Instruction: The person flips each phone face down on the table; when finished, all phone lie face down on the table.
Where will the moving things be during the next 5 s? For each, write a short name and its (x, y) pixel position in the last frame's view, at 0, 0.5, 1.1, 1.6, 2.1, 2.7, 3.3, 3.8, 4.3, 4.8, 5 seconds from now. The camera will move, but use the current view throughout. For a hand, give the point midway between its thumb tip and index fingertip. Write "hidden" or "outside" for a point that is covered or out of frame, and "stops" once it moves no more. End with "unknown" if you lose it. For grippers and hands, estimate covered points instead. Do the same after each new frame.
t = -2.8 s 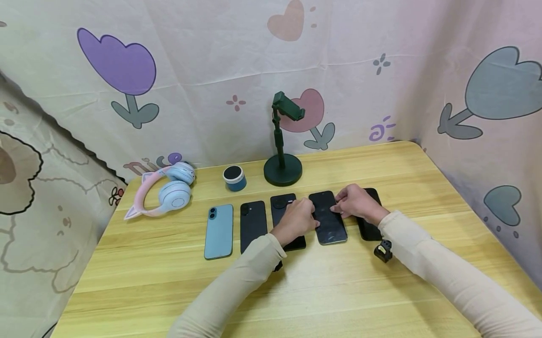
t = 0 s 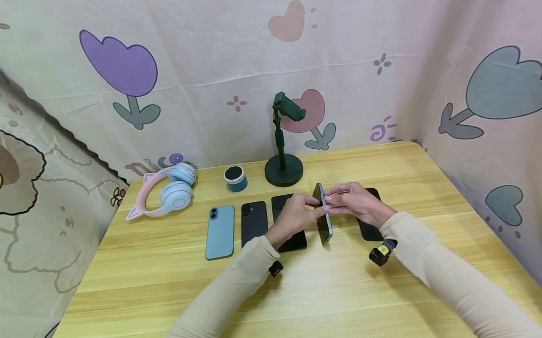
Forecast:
left hand: (323, 209) (318, 210) (314, 210) (312, 210) (309, 212) (308, 216) (306, 223) (315, 215) (336, 214) (353, 220) (354, 221)
right hand: (322, 198) (316, 202) (314, 207) (317, 206) (319, 207) (320, 207) (321, 208) (332, 203) (368, 201) (375, 207) (375, 208)

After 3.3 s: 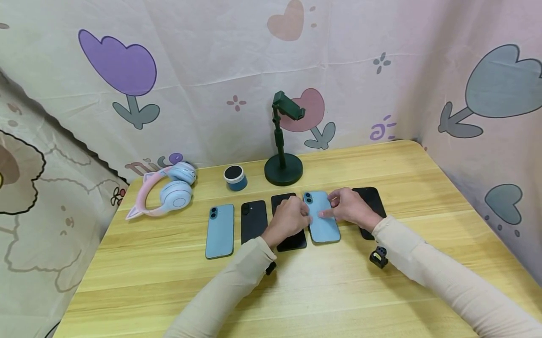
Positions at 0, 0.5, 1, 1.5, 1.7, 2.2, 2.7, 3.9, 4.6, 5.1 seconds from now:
black phone: (372, 213) (372, 213) (372, 213) (372, 212) (371, 213) (363, 214) (359, 214) (359, 210) (355, 209) (352, 209)
left hand: (305, 222) (314, 215) (336, 213) (353, 219) (353, 220) (348, 217) (345, 221) (350, 217) (353, 216) (355, 213)
right hand: (320, 207) (331, 203) (367, 200) (375, 207) (374, 207) (366, 207) (363, 206) (365, 200) (359, 199) (354, 199)

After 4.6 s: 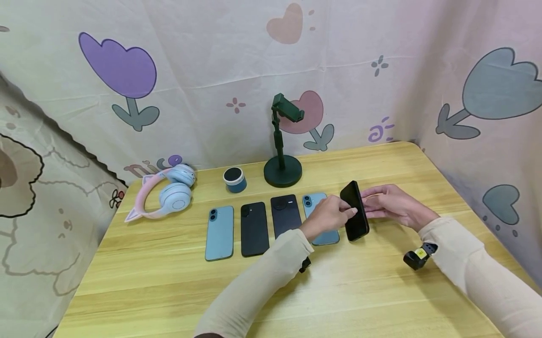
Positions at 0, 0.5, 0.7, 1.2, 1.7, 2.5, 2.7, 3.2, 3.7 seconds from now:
left hand: (352, 217) (355, 214) (353, 213) (348, 210) (347, 209) (343, 211) (342, 214) (342, 217) (340, 219)
right hand: (358, 200) (354, 200) (351, 200) (345, 203) (345, 205) (347, 206) stops

